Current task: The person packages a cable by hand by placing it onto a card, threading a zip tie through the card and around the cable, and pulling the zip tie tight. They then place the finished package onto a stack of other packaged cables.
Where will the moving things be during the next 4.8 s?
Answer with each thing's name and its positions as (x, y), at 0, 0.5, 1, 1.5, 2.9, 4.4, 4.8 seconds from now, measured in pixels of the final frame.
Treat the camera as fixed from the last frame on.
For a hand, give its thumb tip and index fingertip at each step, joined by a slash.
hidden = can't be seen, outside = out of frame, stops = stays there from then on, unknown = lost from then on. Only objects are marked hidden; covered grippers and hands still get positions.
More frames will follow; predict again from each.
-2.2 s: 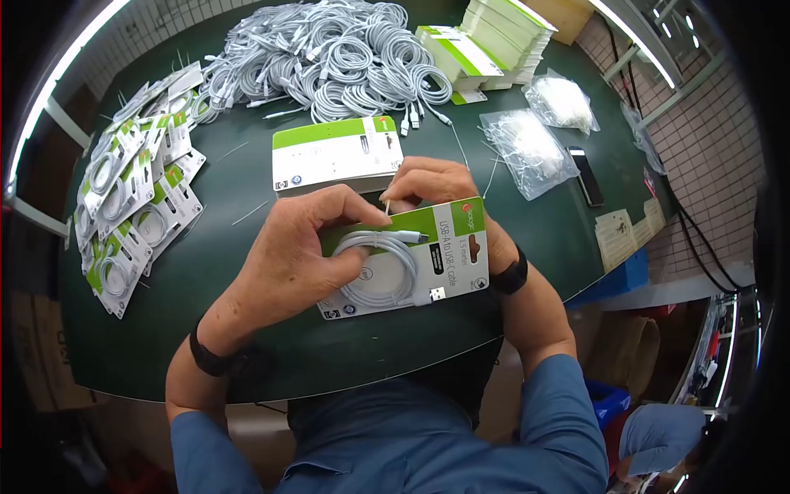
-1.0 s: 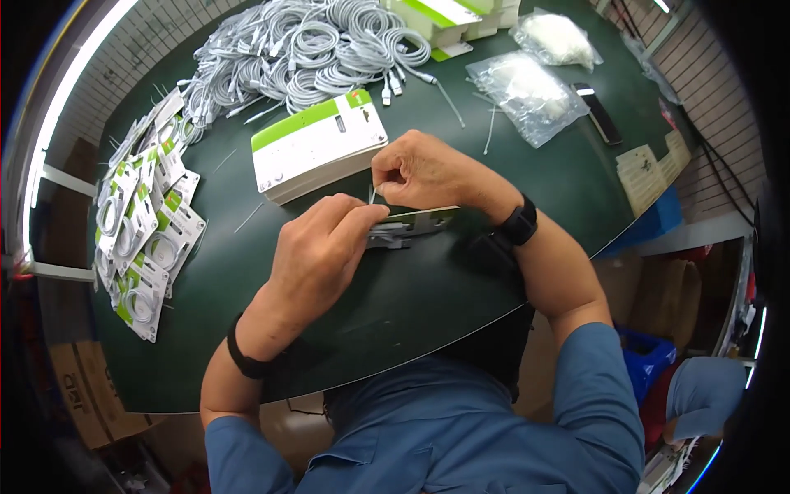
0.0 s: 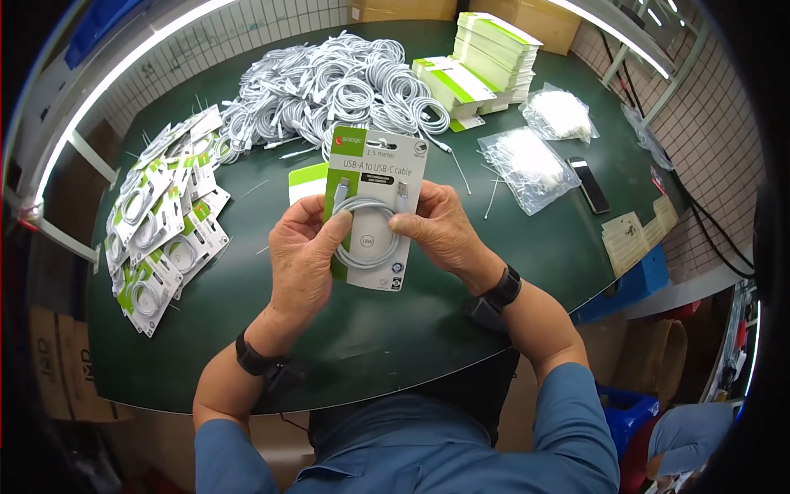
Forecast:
green and white card with coiled cable: (373, 210) (378, 208) (382, 204) (375, 203) (367, 217) (279, 180) (304, 185)
white zip tie: (459, 170) (459, 170) (459, 170) (459, 170) (459, 170) (429, 185) (447, 175)
left hand: (348, 215)/(343, 197) (353, 214)/(344, 193) (358, 219)/(363, 212) (361, 224)/(358, 215) (354, 211)/(314, 166) (282, 209)/(270, 175) (304, 209)/(299, 185)
right hand: (392, 223)/(375, 192) (402, 189)/(385, 177) (406, 185)/(391, 176) (396, 213)/(397, 185) (395, 231)/(392, 180) (436, 193)/(445, 190) (440, 156)/(435, 155)

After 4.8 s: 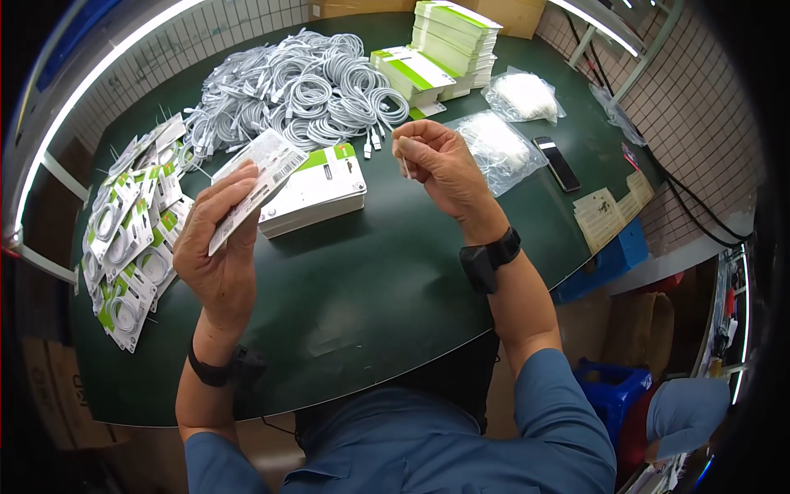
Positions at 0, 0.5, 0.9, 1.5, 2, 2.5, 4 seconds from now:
green and white card with coiled cable: (257, 183) (277, 184) (286, 185) (284, 187) (286, 194) (290, 199) (295, 227)
white zip tie: (404, 162) (386, 170) (376, 162) (361, 177) (382, 222) (373, 245) (349, 267)
left hand: (258, 207)/(252, 183) (289, 205)/(275, 194) (299, 212)/(282, 200) (302, 214)/(285, 205) (314, 226)/(288, 220) (319, 231)/(293, 231) (336, 275)/(322, 268)
right hand: (397, 144)/(393, 143) (383, 162)/(375, 155) (373, 174)/(371, 171) (370, 179)/(367, 175) (382, 228)/(387, 220) (362, 256)/(368, 240) (358, 276)/(348, 266)

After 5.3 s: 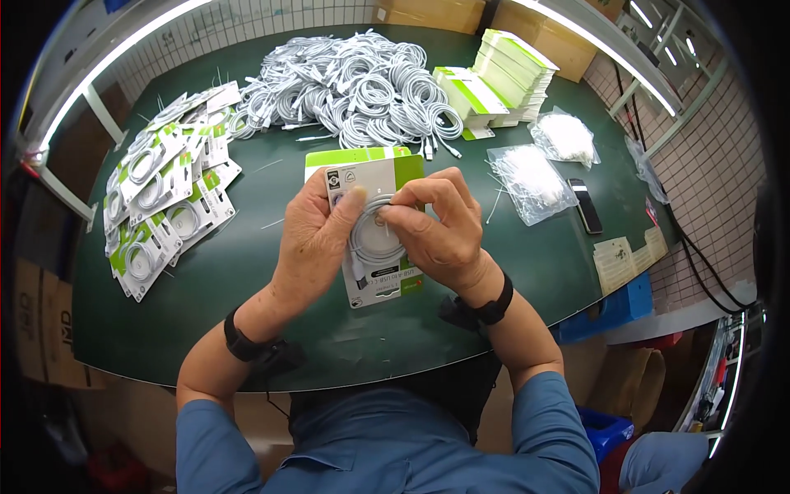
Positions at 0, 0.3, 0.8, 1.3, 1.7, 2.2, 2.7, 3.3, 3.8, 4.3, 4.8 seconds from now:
green and white card with coiled cable: (374, 232) (379, 219) (377, 215) (383, 220) (384, 224) (397, 237) stops
white zip tie: (381, 219) (385, 212) (392, 248) (401, 247) (401, 256) (424, 193) (412, 223) (412, 231) (408, 230) (412, 228) (399, 223)
left hand: (362, 192)/(372, 179) (375, 208)/(378, 180) (368, 205)/(371, 176) (373, 209)/(378, 181) (375, 213)/(380, 185) (393, 228)/(393, 197) (392, 227)/(393, 198) (391, 225)/(392, 198) (391, 225)/(392, 196) (393, 226)/(394, 197) (392, 232)/(391, 207)
right hand: (391, 212)/(388, 211) (398, 209)/(399, 207) (388, 258)/(402, 261) (393, 259)/(413, 257) (392, 254)/(402, 252) (416, 209)/(426, 200) (418, 231)/(410, 226) (418, 232)/(421, 232) (416, 230)/(419, 231) (414, 222)/(421, 220) (415, 224)/(411, 220)

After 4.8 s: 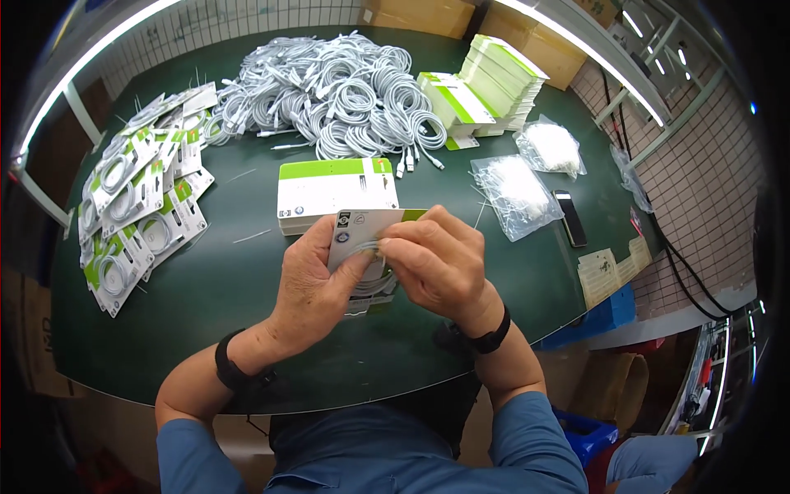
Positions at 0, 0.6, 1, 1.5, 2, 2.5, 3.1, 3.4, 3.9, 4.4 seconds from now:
green and white card with coiled cable: (373, 257) (378, 263) (402, 276) (403, 284) (387, 285) (349, 244) (370, 237) (378, 220) (272, 174) (138, 155)
white zip tie: (377, 245) (382, 256) (395, 272) (391, 239) (378, 242) hidden hidden hidden hidden hidden
left hand: (369, 253)/(367, 225) (370, 256)/(371, 223) (381, 277)/(378, 246) (378, 283)/(374, 250) (380, 286)/(366, 259) (345, 212)/(338, 190) (359, 225)/(352, 193) (367, 252)/(361, 225) (271, 206)/(268, 199) (133, 132)/(119, 122)
right hand: (393, 244)/(390, 243) (428, 204)/(426, 190) (403, 238)/(389, 238) (387, 222)/(388, 223) (383, 213)/(396, 214) (385, 217)/(383, 204) (398, 220)/(391, 207) (411, 200)/(401, 191) (397, 202)/(381, 189) (357, 229)/(347, 222)

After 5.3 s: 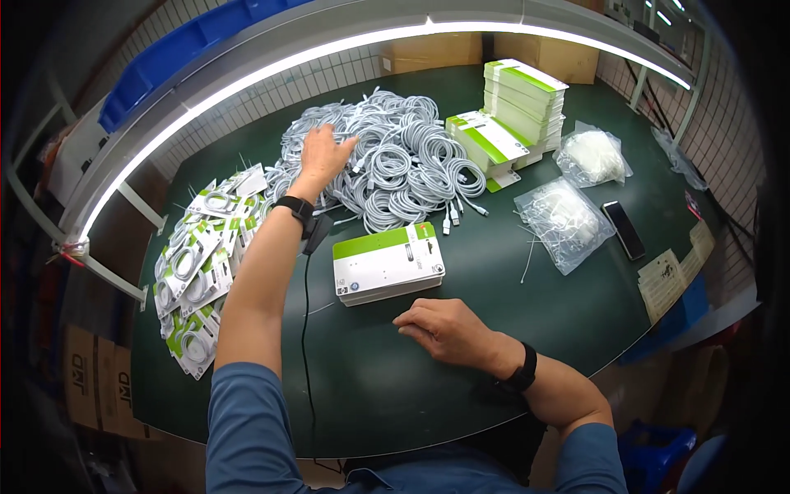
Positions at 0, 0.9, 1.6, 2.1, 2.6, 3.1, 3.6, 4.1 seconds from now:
coiled white USB cable: hidden hidden hidden hidden hidden (315, 227) (276, 208) (395, 293)
coiled white USB cable: hidden (309, 196) (325, 242) (323, 242) (320, 248) stops
left hand: (352, 142)/(338, 129) (316, 182)/(315, 184) (326, 237)/(317, 223) (325, 232)/(317, 214) (304, 214)/(300, 214) (312, 236)/(311, 226) (280, 203)/(280, 185) (405, 326)/(415, 309)

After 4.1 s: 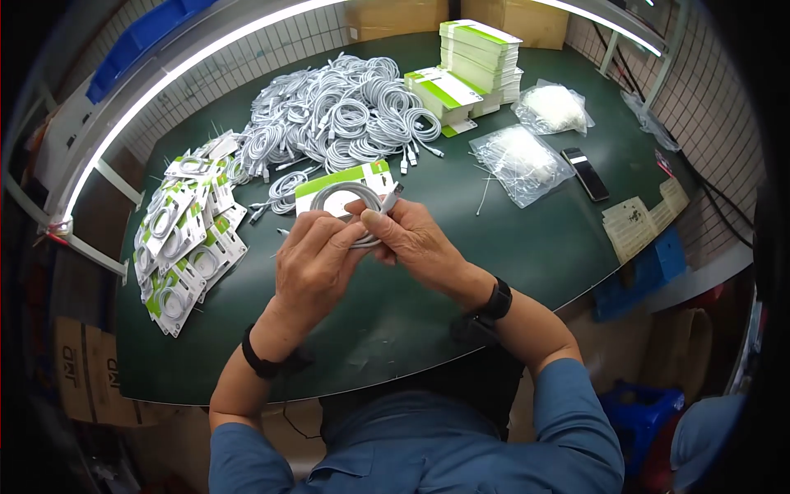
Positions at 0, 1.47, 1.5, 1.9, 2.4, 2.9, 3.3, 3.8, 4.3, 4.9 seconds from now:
coiled white USB cable: (346, 212) (342, 180) (344, 175) (339, 184) (306, 205) (256, 236) (253, 246) (254, 357) (253, 333) (278, 308)
left hand: (357, 245)/(364, 223) (377, 223)/(361, 217) (378, 223)/(362, 216) (364, 235)/(350, 228) (344, 250)/(333, 245) (321, 242)/(318, 241) (263, 284)/(255, 276) (302, 391)/(302, 389) (290, 378)/(284, 379) (260, 329)/(270, 303)
right hand: (366, 213)/(350, 216) (374, 180)/(355, 205) (382, 180)/(364, 203) (369, 218)/(360, 194) (352, 193)/(337, 207) (295, 218)/(288, 234) (306, 216)/(303, 228) (305, 355)/(275, 339) (299, 331)/(284, 315) (292, 311)/(294, 318)

